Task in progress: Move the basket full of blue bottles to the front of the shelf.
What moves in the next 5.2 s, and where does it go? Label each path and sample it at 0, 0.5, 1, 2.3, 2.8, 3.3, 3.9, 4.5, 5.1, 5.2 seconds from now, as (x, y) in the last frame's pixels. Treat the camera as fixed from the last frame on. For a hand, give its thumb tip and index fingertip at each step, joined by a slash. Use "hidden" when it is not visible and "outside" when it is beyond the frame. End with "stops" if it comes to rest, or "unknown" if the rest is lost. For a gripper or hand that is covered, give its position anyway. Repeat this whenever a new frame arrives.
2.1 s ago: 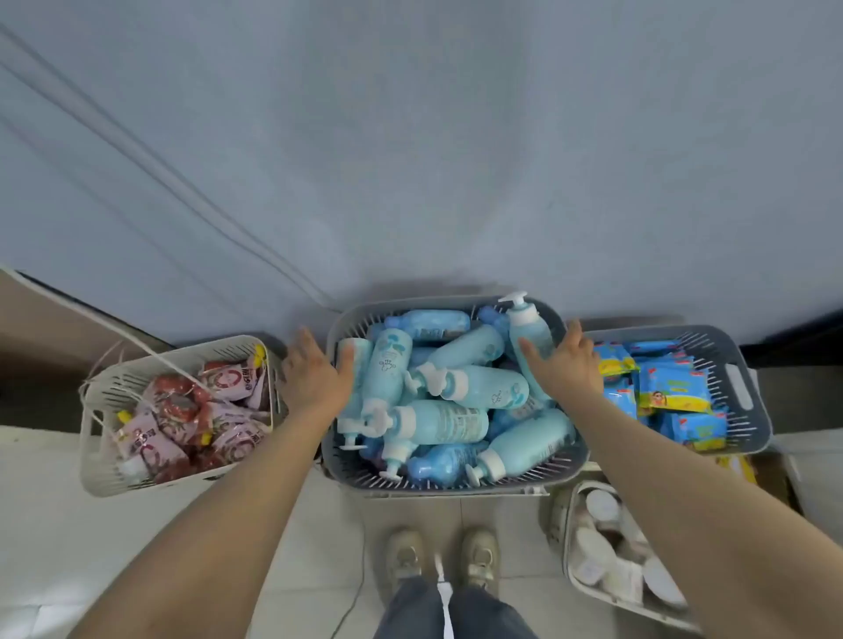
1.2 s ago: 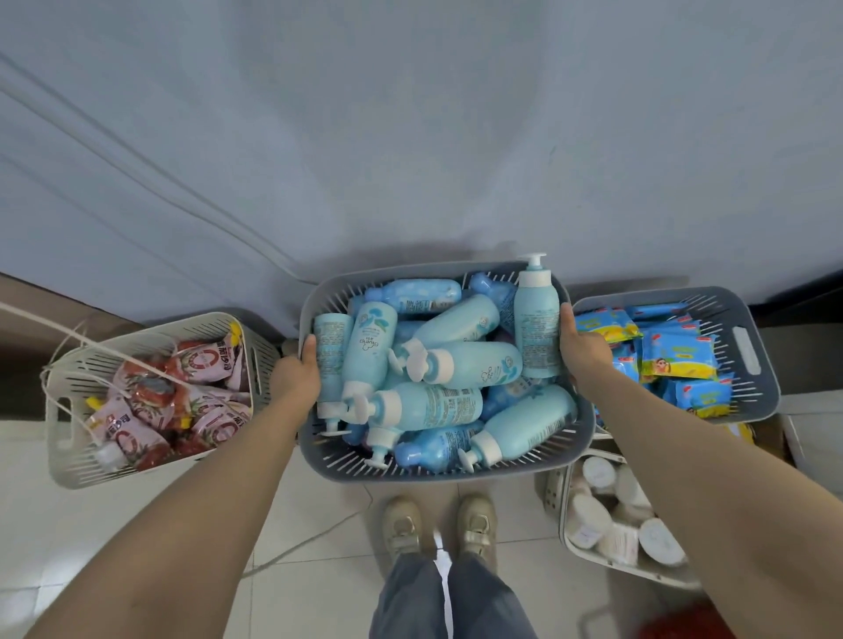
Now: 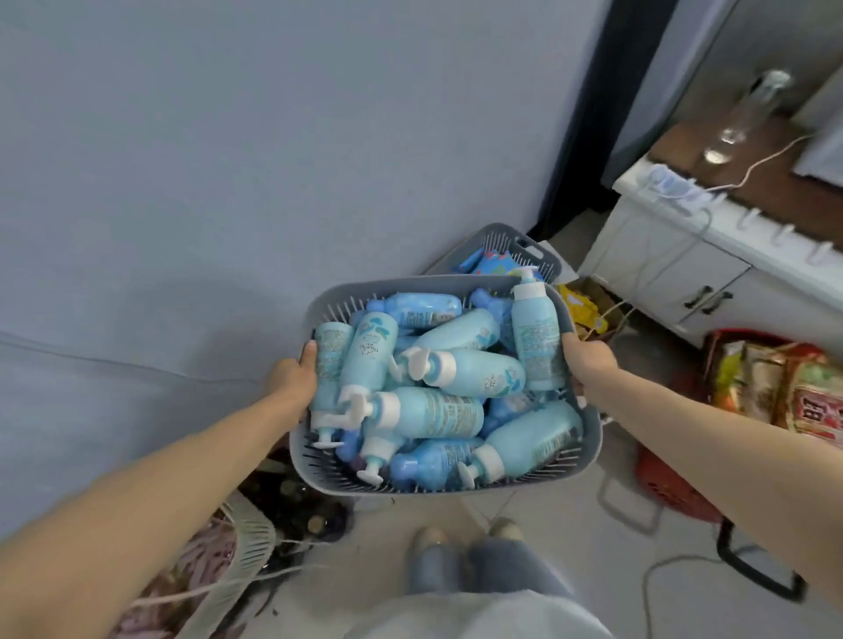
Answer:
gray plastic basket of blue bottles: (444, 385) (607, 441) (747, 546) hidden hidden hidden hidden outside outside outside
left hand: (311, 341)/(313, 390) (487, 335)/(461, 370) (699, 355)/(640, 378) unknown
right hand: (563, 334)/(563, 358) (791, 448)/(768, 469) outside unknown

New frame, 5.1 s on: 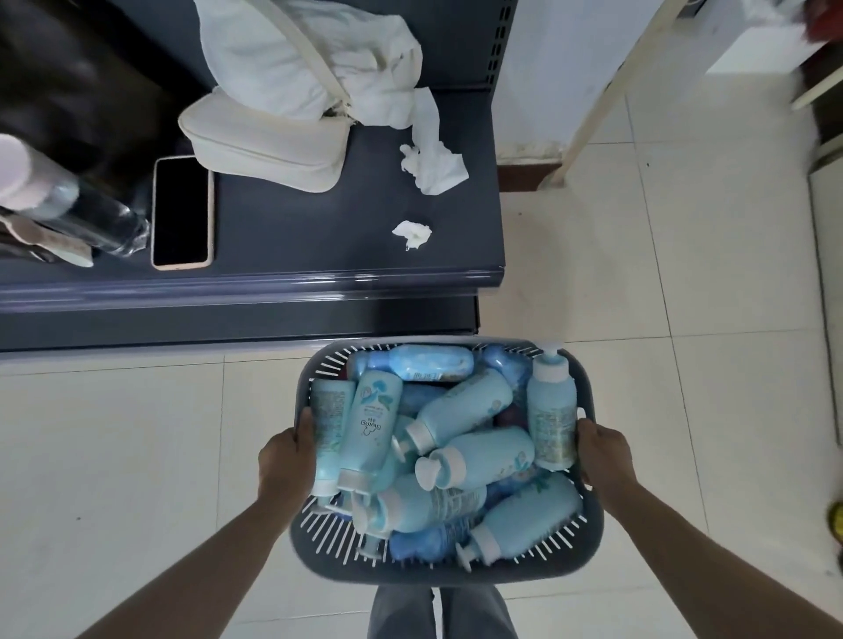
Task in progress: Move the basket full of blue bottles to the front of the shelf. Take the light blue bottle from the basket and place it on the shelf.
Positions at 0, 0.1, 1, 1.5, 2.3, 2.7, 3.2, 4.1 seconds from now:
light blue pump bottle: (424, 503) (424, 503) (424, 503) (424, 503) (408, 463) (350, 401) outside hidden
light blue pump bottle: (481, 457) (481, 457) (481, 457) (481, 457) (468, 454) (426, 443) hidden hidden
left hand: (303, 407)/(311, 458) (304, 409)/(312, 460) (300, 412)/(306, 463) (307, 443)/(264, 450) (431, 456)/(426, 478) (369, 500)/(286, 488) unknown
right hand: (584, 425)/(582, 453) (583, 423)/(585, 450) (578, 431)/(578, 460) (507, 465)/(535, 405) (481, 489)/(472, 432) (413, 495)/(424, 402) unknown

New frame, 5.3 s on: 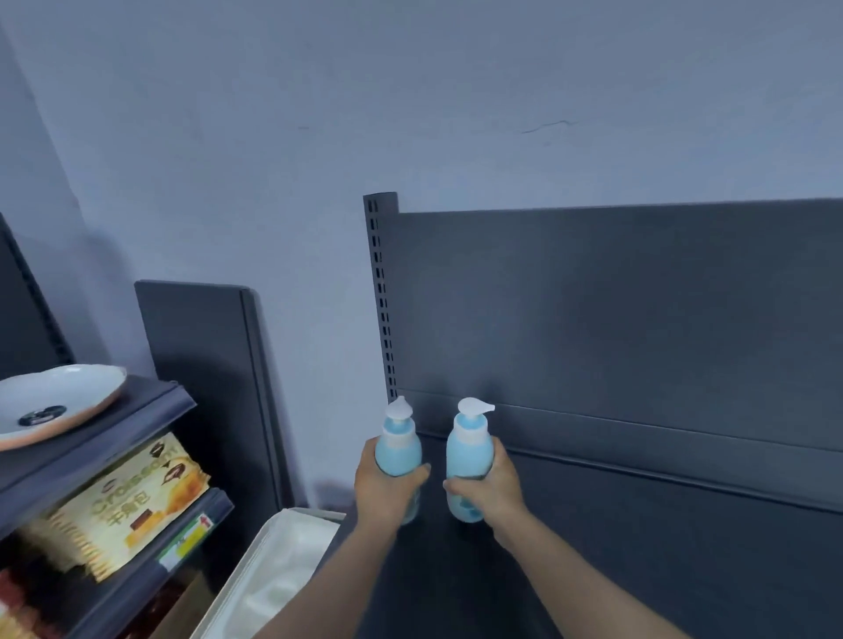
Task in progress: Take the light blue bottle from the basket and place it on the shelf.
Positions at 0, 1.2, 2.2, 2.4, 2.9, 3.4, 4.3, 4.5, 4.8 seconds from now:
light blue pump bottle: (399, 461) (418, 419) (412, 424) stops
light blue pump bottle: (469, 461) (462, 422) stops
left hand: (426, 468)/(398, 451) (441, 431)/(418, 408) (753, 431)/(710, 367) outside unknown
right hand: (443, 486)/(467, 443) (443, 443)/(465, 409) (816, 449)/outside outside unknown

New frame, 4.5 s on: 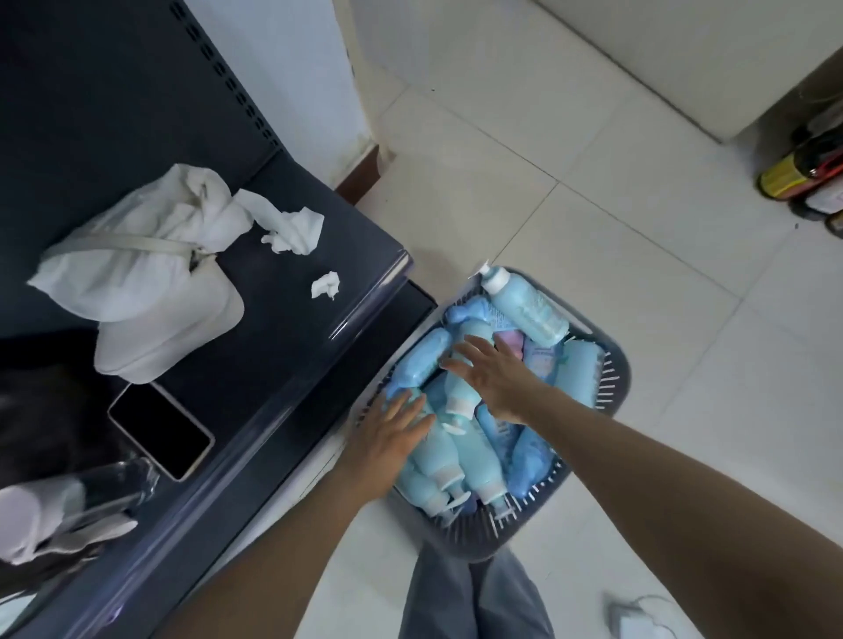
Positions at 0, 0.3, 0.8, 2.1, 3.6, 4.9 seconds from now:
left hand: (384, 464)/(421, 435) (413, 434)/(427, 433) (407, 439)/(445, 409) unknown
right hand: (482, 390)/(441, 351) (468, 374)/(440, 363) (489, 393)/(452, 358) unknown

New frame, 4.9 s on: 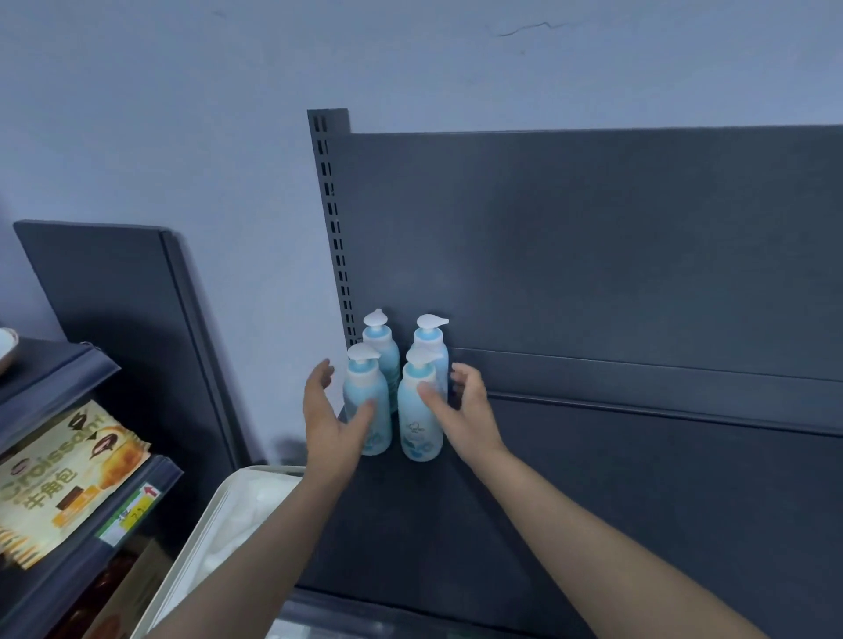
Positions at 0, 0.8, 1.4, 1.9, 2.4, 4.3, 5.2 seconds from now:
left hand: (376, 392)/(332, 359) outside/(842, 369) unknown
right hand: (416, 391)/(444, 367) outside unknown

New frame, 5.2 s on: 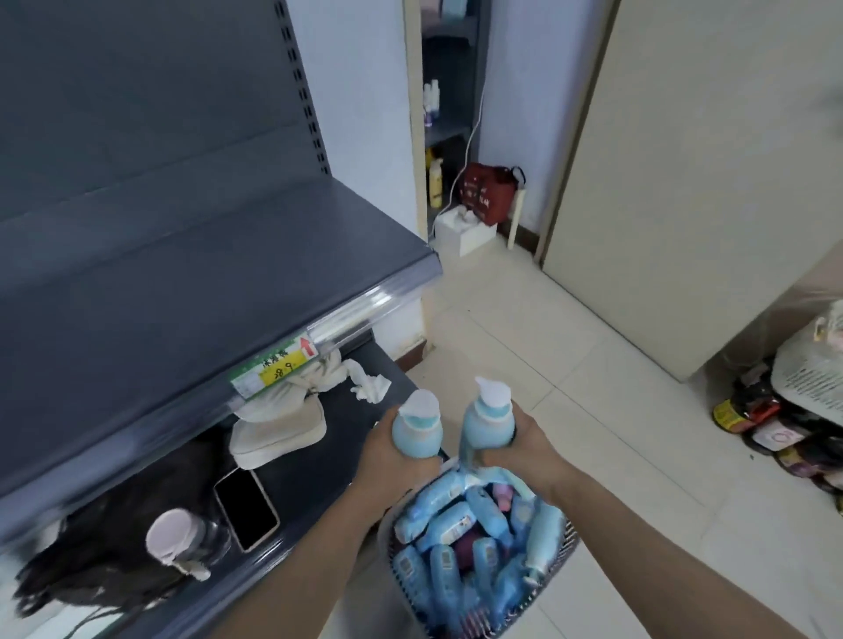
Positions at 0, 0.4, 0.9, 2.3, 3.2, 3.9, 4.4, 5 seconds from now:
light blue pump bottle: (418, 428) (221, 453) outside hidden hidden hidden hidden hidden
light blue pump bottle: (487, 424) (345, 382) outside outside outside outside outside hidden
left hand: (440, 460)/(425, 428) (296, 477)/(252, 420) outside unknown
right hand: (476, 463)/(474, 416) (323, 458)/(310, 379) outside outside outside outside outside (216, 493)/(308, 392)

